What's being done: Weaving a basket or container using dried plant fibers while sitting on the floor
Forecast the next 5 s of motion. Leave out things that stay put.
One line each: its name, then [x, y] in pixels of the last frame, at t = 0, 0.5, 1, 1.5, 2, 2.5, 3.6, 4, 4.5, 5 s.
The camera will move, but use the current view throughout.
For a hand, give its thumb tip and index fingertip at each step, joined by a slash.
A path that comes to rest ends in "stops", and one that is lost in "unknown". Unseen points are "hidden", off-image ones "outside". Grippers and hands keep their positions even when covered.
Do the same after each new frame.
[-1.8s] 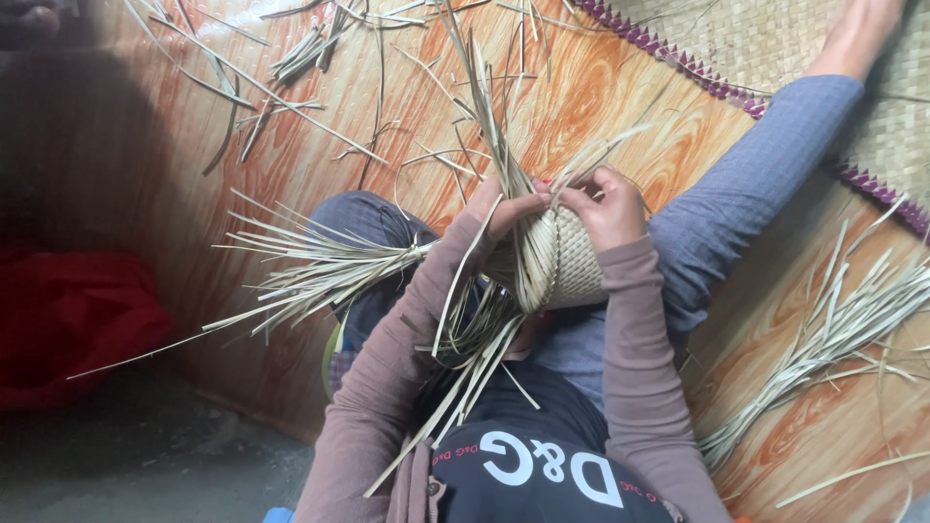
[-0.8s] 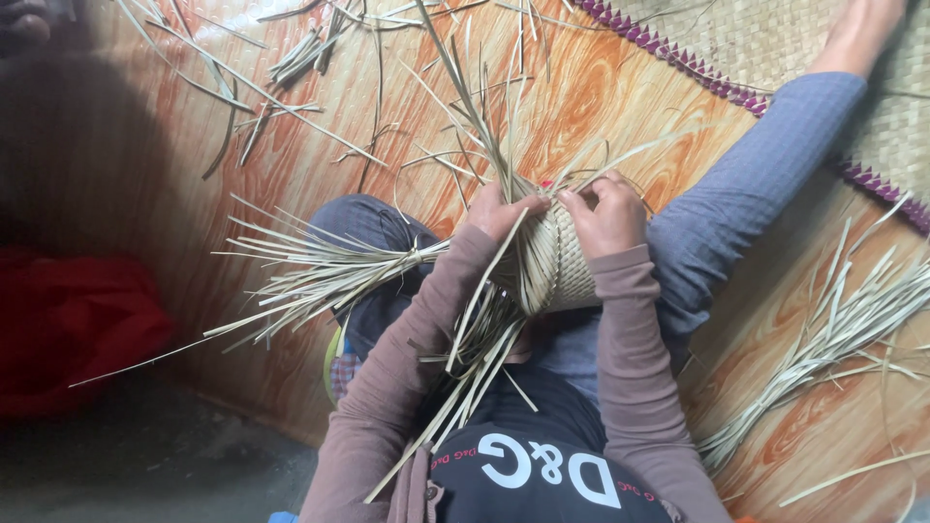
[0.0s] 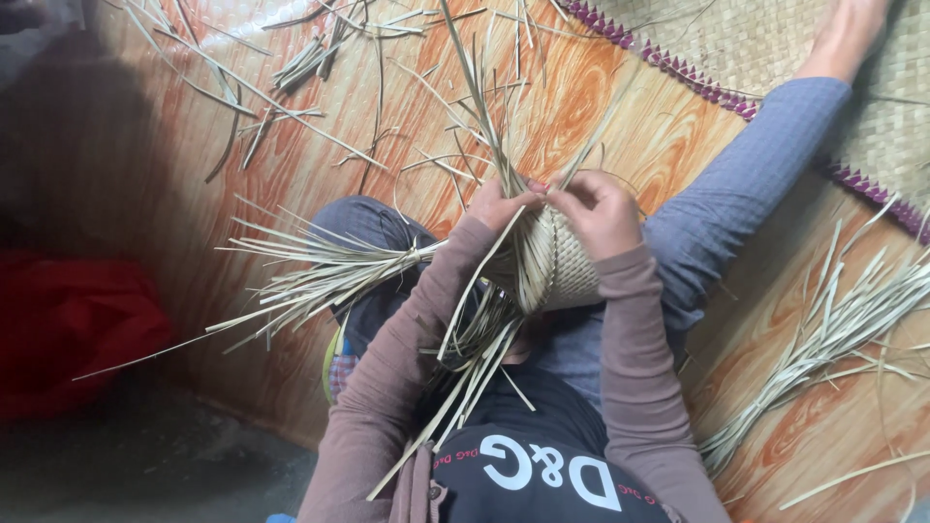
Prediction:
left hand: [550, 195]/[544, 185] [547, 196]/[542, 184] [568, 201]/[555, 202] [549, 195]/[533, 193] [550, 203]/[543, 189] [549, 204]/[543, 189] [533, 200]/[535, 186] [538, 203]/[537, 187] [534, 204]/[530, 188] [545, 199]/[542, 186]
right hand: [550, 194]/[559, 185] [543, 192]/[547, 184] [523, 184]/[532, 171] [547, 193]/[563, 196] [544, 178]/[561, 172] [508, 330]/[565, 250] [537, 292]/[561, 230] [521, 324]/[567, 239] [518, 200]/[552, 199] [529, 320]/[579, 240]

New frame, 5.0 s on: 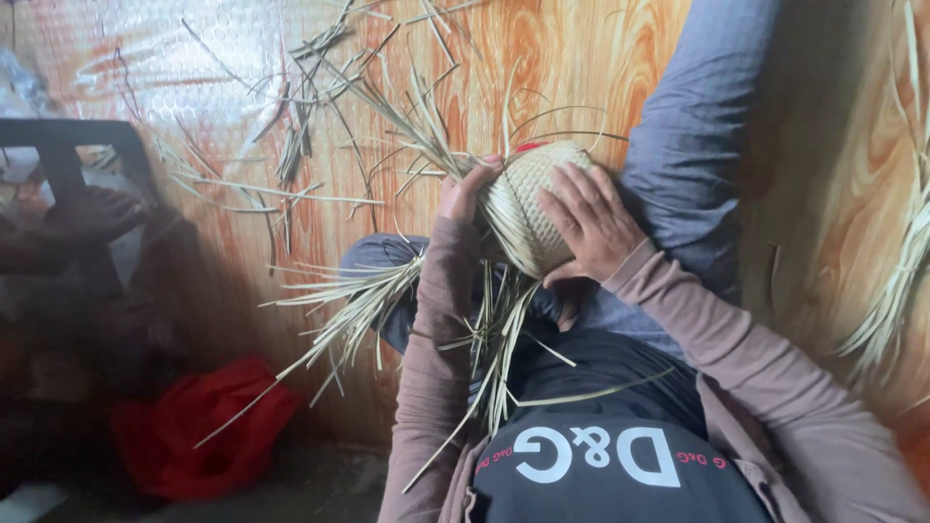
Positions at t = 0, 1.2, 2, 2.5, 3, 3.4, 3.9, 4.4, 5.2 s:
left hand: [504, 168]/[502, 156] [512, 171]/[507, 159] [509, 160]/[506, 150] [513, 158]/[511, 147] [519, 150]/[514, 141] [518, 158]/[514, 149] [520, 154]/[512, 153] [507, 163]/[504, 154] [503, 164]/[497, 155]
right hand: [539, 286]/[538, 193] [528, 290]/[530, 187] [518, 285]/[526, 188] [523, 245]/[524, 167] [518, 284]/[529, 186] [520, 256]/[531, 187] [520, 271]/[538, 181] [513, 261]/[524, 183] [517, 300]/[524, 208]

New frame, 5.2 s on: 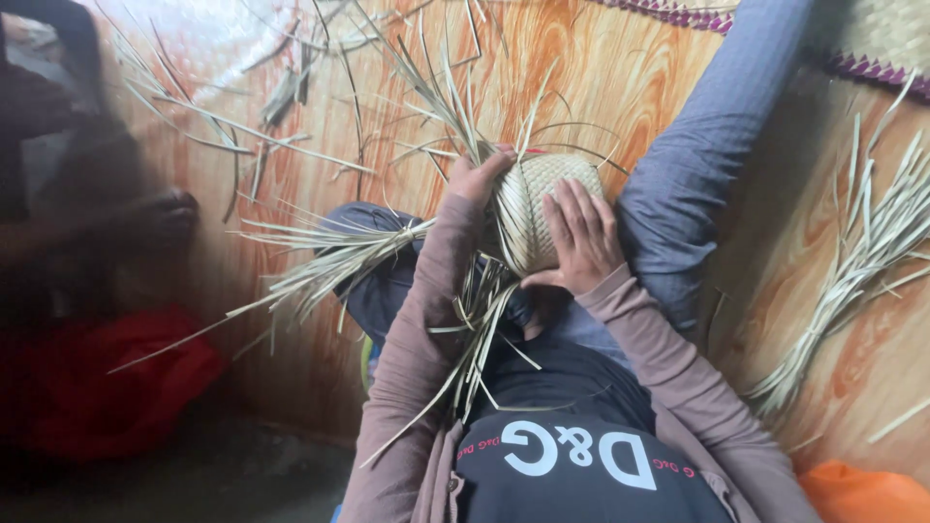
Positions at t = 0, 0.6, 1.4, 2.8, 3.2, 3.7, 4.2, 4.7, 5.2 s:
left hand: [517, 156]/[509, 147] [519, 156]/[511, 147] [523, 159]/[517, 153] [274, 140]/[286, 116] [465, 295]/[450, 275] [454, 212]/[449, 224] [460, 249]/[464, 246] [470, 248]/[467, 231] [481, 303]/[466, 266]
right hand: [513, 288]/[544, 198] [506, 158]/[537, 153] [521, 232]/[544, 183] [595, 168]/[618, 144] [580, 204]/[595, 182] [572, 197]/[584, 192] [604, 210]/[619, 207] [589, 207]/[615, 194] [575, 199]/[589, 169]

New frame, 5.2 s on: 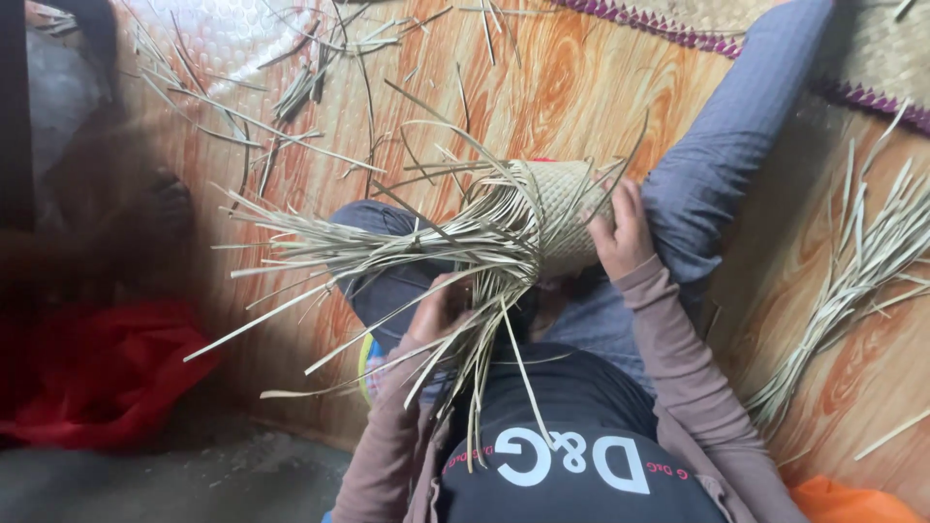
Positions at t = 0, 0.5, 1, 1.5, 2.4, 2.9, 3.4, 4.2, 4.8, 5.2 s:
partly woven straw basket: [552, 218] [553, 219] [556, 221] [535, 227] [544, 215] [556, 211] stops
left hand: [485, 305]/[471, 269] [547, 253]/[539, 232] [543, 252]/[533, 239] [532, 263]/[516, 229] [541, 243]/[527, 229] [535, 244]/[527, 234] [535, 245]/[529, 231] [529, 249]/[532, 244] [536, 242]/[518, 232] [549, 250]/[531, 229]
right hand: [583, 207]/[597, 179] [576, 196]/[609, 171] [606, 171]/[594, 164] [560, 226]/[546, 181] [569, 220]/[571, 196] [549, 239]/[568, 245] [541, 255]/[548, 257] [529, 232]/[536, 237] [550, 228]/[553, 226] [561, 224]/[572, 217]

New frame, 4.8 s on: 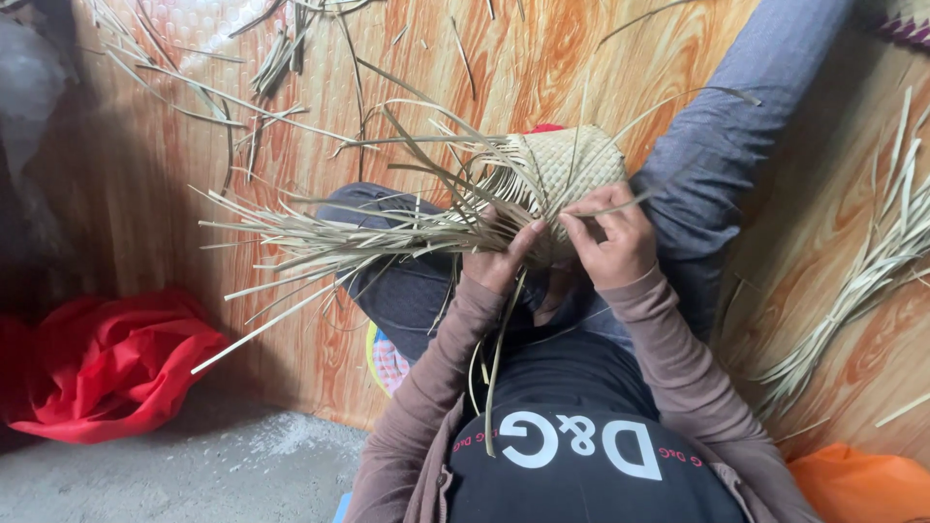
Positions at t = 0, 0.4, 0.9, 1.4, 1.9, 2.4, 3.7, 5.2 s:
left hand: [543, 227]/[523, 215] [558, 234]/[538, 210] [545, 221]/[542, 206] [546, 224]/[538, 203] [547, 228]/[538, 213] [547, 234]/[548, 214] [556, 226]/[548, 202] [551, 205]/[540, 199]
right hand: [558, 212]/[562, 211] [571, 205]/[584, 196] [550, 223]/[580, 226] [556, 211]/[560, 209] [558, 204]/[565, 195] [547, 228]/[550, 230] [551, 228]/[546, 198] [543, 218]/[554, 217]

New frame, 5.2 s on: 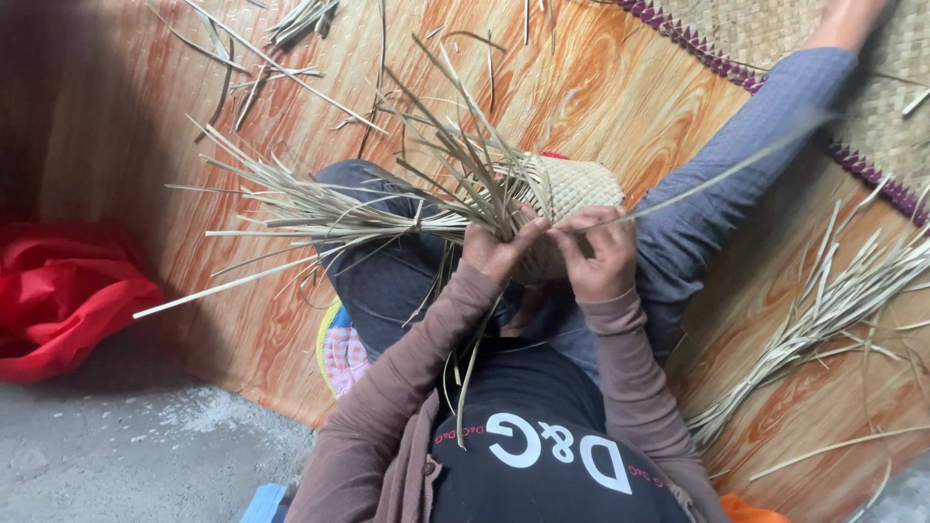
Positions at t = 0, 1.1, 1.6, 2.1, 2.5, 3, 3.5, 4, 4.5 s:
left hand: [548, 220]/[538, 213] [546, 237]/[551, 228] [551, 240]/[559, 232] [530, 210]/[525, 202] [543, 198]/[531, 194] [539, 202]/[527, 197] [544, 201]/[530, 197] [550, 203]/[536, 189] [541, 197]/[528, 195]
right hand: [548, 227]/[558, 229] [768, 107]/[780, 88] [623, 188]/[626, 182] [571, 238]/[584, 241] [567, 236]/[574, 236] [567, 236]/[571, 235] [562, 244]/[561, 249] [559, 241]/[563, 242] [562, 240]/[563, 242]

